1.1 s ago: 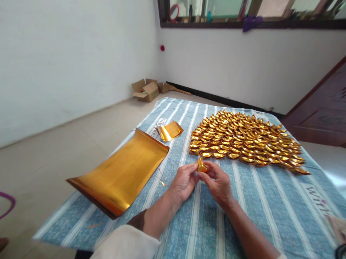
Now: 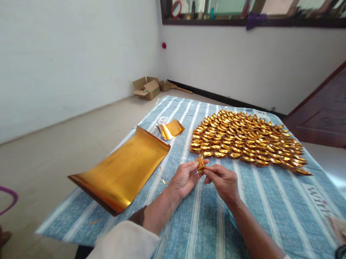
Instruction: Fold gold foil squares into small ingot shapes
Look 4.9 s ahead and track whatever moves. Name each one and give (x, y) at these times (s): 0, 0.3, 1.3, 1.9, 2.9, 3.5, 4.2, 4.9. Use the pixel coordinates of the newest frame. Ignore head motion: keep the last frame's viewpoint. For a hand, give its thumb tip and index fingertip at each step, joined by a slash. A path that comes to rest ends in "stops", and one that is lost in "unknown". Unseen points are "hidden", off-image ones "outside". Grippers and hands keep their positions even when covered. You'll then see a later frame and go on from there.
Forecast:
small folded gold foil ingot: (201, 165) (202, 165) (202, 164) (205, 168) (207, 172) stops
left hand: (201, 164)/(205, 162) (202, 164)/(206, 163) (199, 163)/(203, 160) (199, 165)/(201, 162) (203, 170)/(204, 170) stops
right hand: (204, 170)/(203, 171) (205, 170)/(204, 171) (205, 169)/(205, 170) (211, 173)/(208, 175) (213, 174)/(212, 182) (213, 175)/(212, 182) (210, 172)/(207, 176) (209, 171)/(207, 173)

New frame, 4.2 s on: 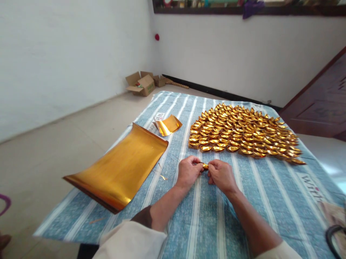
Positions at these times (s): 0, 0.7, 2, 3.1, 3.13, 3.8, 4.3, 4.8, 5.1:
right hand: (209, 166)/(206, 170) (208, 165)/(205, 167) (205, 168)/(206, 169) (209, 164)/(206, 167) (208, 164)/(206, 167) (211, 162)/(206, 166) (212, 163)/(209, 168) (215, 171)/(210, 168) (214, 170)/(210, 171)

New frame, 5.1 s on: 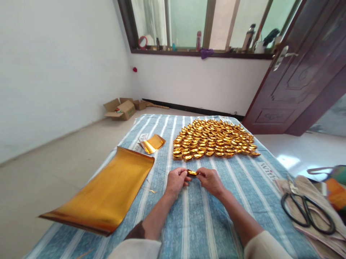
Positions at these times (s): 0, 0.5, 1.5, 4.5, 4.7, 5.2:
small folded gold foil ingot: (192, 173) (202, 169) (237, 152) hidden hidden hidden
small gold foil sheet: (152, 144) (152, 144) (152, 144) hidden (153, 125) (202, 167)
right hand: (198, 175)/(195, 177) (209, 172)/(208, 178) (245, 156)/(243, 157) (184, 252)/(188, 256) (189, 226)/(189, 231) (211, 171)/(215, 160)

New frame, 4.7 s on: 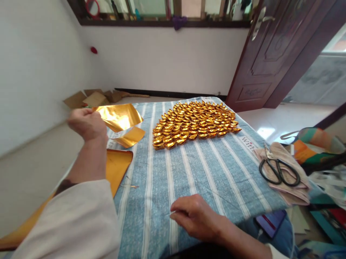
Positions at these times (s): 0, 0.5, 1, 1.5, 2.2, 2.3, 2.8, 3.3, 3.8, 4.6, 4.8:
small gold foil sheet: (119, 117) (181, 155) (179, 157) (192, 176) (186, 169) stops
left hand: (99, 113)/(96, 109) (162, 152)/(159, 147) (165, 155)/(167, 150) (174, 192)/(184, 189) (175, 180)/(177, 169) (185, 190)/(190, 179) (202, 203)/(197, 179) (202, 201)/(195, 178) (201, 199)/(195, 177) stops
right hand: (171, 216)/(173, 221) (191, 157)/(196, 144) (197, 154)/(193, 153) (208, 174)/(200, 174) (197, 166)/(197, 167) (196, 166)/(198, 168) (197, 163)/(199, 156) (197, 164)/(198, 160) (197, 164)/(199, 162) (194, 168)/(198, 163) (196, 169)/(198, 163)

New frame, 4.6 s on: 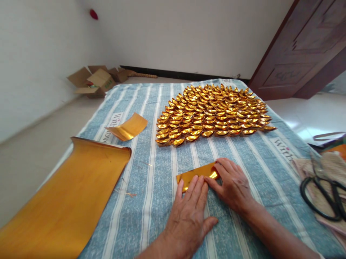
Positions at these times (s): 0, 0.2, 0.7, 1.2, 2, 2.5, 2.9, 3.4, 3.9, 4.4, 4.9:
small gold foil sheet: (198, 175) (198, 176) (199, 175) (200, 176) (208, 170) (209, 172) (209, 172) (209, 172) (209, 171) (209, 169) (209, 168)
left hand: (216, 219)/(209, 185) (215, 218)/(209, 185) (202, 215)/(198, 186) (184, 216)/(188, 194) (198, 213)/(201, 189) (193, 196)/(196, 193) (193, 189)/(196, 188) (196, 189)/(195, 191) (196, 185)/(196, 185) (192, 177)/(192, 181) (192, 176)/(191, 177)
right hand: (208, 176)/(212, 170) (210, 177)/(212, 168) (219, 171)/(217, 166) (222, 170)/(218, 166) (207, 190)/(205, 193) (202, 187)/(204, 189) (202, 185)/(204, 189) (201, 186)/(204, 189) (203, 183)/(205, 189) (206, 181)/(207, 187) (206, 177)/(205, 182)

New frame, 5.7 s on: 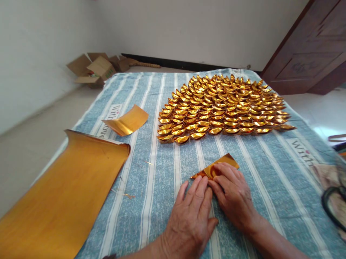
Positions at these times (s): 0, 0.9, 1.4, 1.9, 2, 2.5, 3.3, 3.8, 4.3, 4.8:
left hand: (214, 216)/(215, 191) (212, 213)/(213, 189) (221, 218)/(213, 188) (216, 214)/(214, 186) (213, 210)/(214, 186) (214, 206)/(214, 180) (214, 206)/(212, 178) (202, 204)/(196, 178) (205, 207)/(202, 184) (214, 205)/(209, 183)
right hand: (213, 179)/(210, 181) (212, 178)/(211, 181) (212, 178)/(211, 181) (212, 176)/(210, 179) (211, 175)/(211, 179) (216, 175)/(214, 178) (215, 173)/(215, 176) (216, 175)/(215, 179) (216, 177)/(215, 180) (230, 172)/(224, 170)

